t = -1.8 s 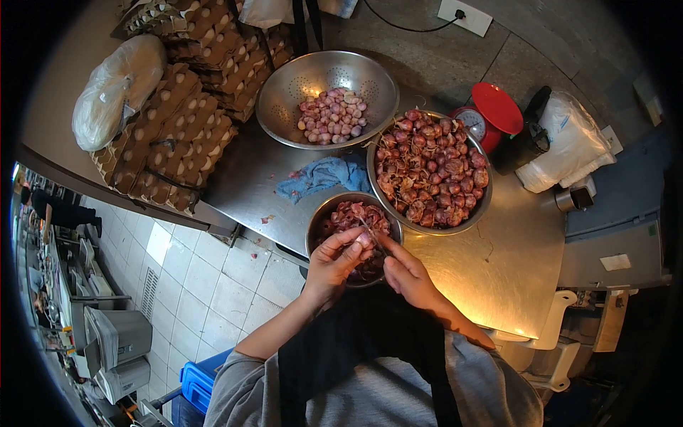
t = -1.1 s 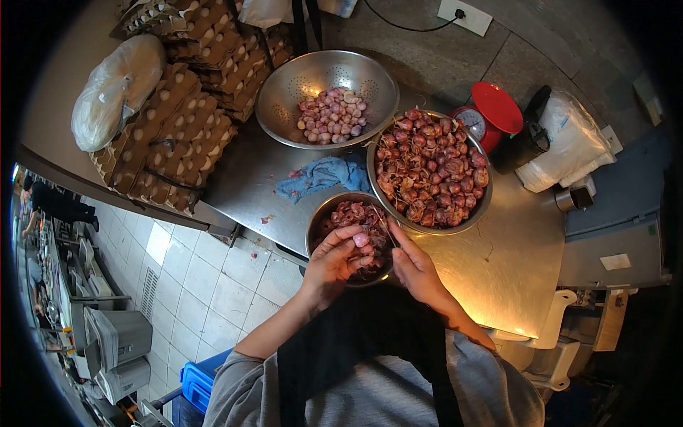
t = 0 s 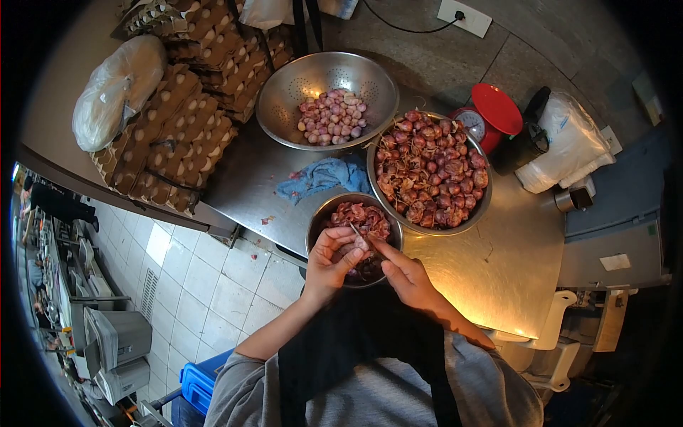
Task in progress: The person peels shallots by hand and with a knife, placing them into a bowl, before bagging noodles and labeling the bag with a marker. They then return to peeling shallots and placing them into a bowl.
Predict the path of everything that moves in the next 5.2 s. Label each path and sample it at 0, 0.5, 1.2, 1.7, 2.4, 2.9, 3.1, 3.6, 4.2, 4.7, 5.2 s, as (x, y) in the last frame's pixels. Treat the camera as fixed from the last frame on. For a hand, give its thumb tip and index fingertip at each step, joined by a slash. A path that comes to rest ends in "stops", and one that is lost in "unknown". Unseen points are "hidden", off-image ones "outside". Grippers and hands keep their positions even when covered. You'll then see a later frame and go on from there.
small paring knife: (364, 239) (367, 242) (376, 232) (365, 237) (361, 241) (378, 231) (370, 238) (361, 251) (372, 257) (373, 262) (366, 251)
small shallot: (360, 244) (358, 248) (364, 246) (359, 246) (357, 248) (361, 242) (339, 204) hidden hidden hidden hidden
left hand: (358, 251)/(353, 232) (357, 249)/(362, 232) (357, 250)/(362, 232) (357, 247)/(355, 232) (357, 248)/(358, 236) (351, 244)/(357, 233) (331, 210)/(335, 197) (412, 155)/(416, 148) (461, 175)/(463, 158) (452, 185)/(465, 174) (440, 170)/(447, 156)
right hand: (384, 264)/(377, 238) (385, 267)/(380, 234) (390, 254)/(381, 235) (383, 269)/(374, 241) (383, 266)/(373, 239) (390, 257)/(381, 233) (384, 263)/(375, 241) (378, 271)/(367, 250) (376, 274)/(367, 251) (374, 274)/(365, 252) (381, 267)/(373, 245)

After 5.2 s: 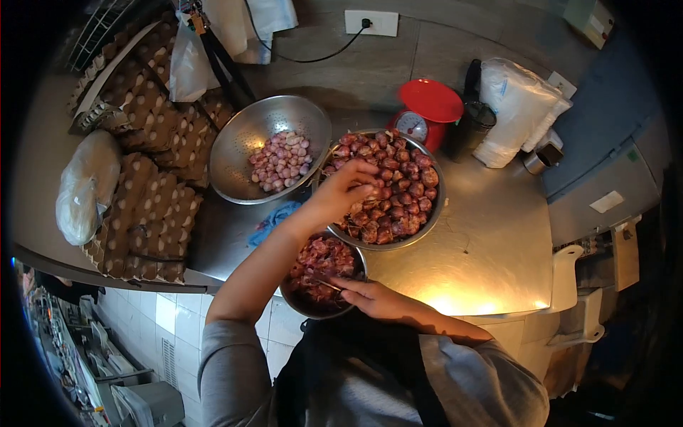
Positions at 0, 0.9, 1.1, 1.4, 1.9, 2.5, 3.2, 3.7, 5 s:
small paring knife: (327, 283) (316, 267) (313, 278) (317, 284) (312, 263) (321, 263) (320, 272) (327, 274) (310, 261)
reddish shallot: (377, 184) (312, 274) (307, 275) (309, 275) (319, 282) (322, 279) (314, 280) (321, 279) (320, 278)
left hand: (372, 189)/(376, 172) (305, 277)/(308, 262) (299, 277)/(302, 261) (302, 280)/(304, 265) (321, 289)/(313, 273) (321, 282)/(317, 265) (310, 279)/(311, 267) (317, 288)/(312, 278) (323, 285)/(315, 272)
right hand: (344, 294)/(332, 275) (338, 290)/(326, 269) (337, 299)/(324, 275) (341, 304)/(329, 278) (335, 286)/(327, 278) (337, 281)/(331, 274) (343, 296)/(331, 271) (332, 291)/(327, 272) (331, 287)/(330, 279)

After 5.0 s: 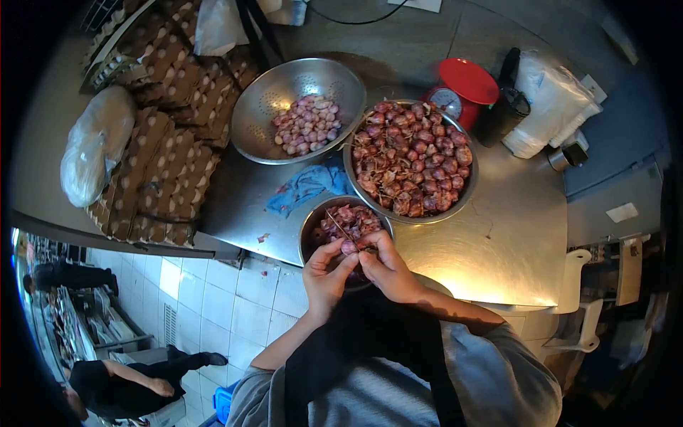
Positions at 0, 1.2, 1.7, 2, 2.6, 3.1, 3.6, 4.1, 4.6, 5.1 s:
small paring knife: (340, 228) (366, 226) (343, 243) (357, 232) (345, 240) (347, 238) (351, 238) (359, 230) (362, 231) (345, 241)
left hand: (351, 255)/(344, 241) (338, 250)/(339, 234) stops
right hand: (361, 258)/(360, 249) (376, 243)/(367, 220) (365, 265)/(358, 235) (373, 256)/(365, 230) (367, 263)/(357, 239) (369, 262)/(358, 237) (372, 261)/(360, 239) (377, 253)/(363, 235) (379, 255)/(366, 233) (370, 262)/(359, 235)

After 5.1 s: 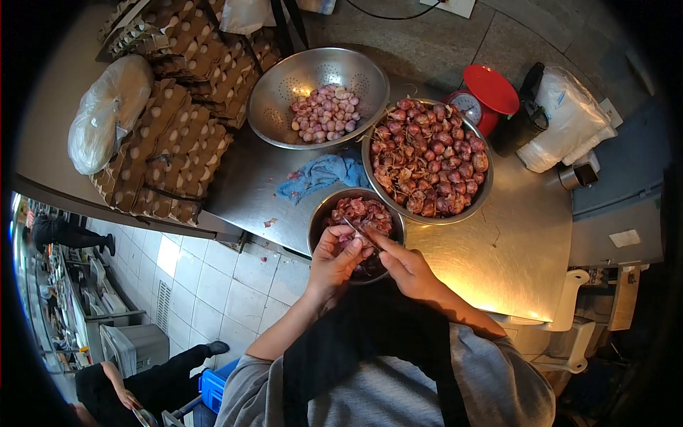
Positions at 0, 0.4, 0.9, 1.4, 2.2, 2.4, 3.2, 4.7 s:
small paring knife: (360, 233) (370, 223) (376, 222) (367, 228) (361, 236) (365, 229) (372, 222) (359, 236)
left hand: (355, 241)/(353, 230) (356, 242)/(355, 231) (356, 242)/(356, 225) (366, 250)/(350, 224) (355, 242)/(355, 232) (356, 243)/(356, 233) (351, 236)/(357, 224) (364, 249)/(357, 232)

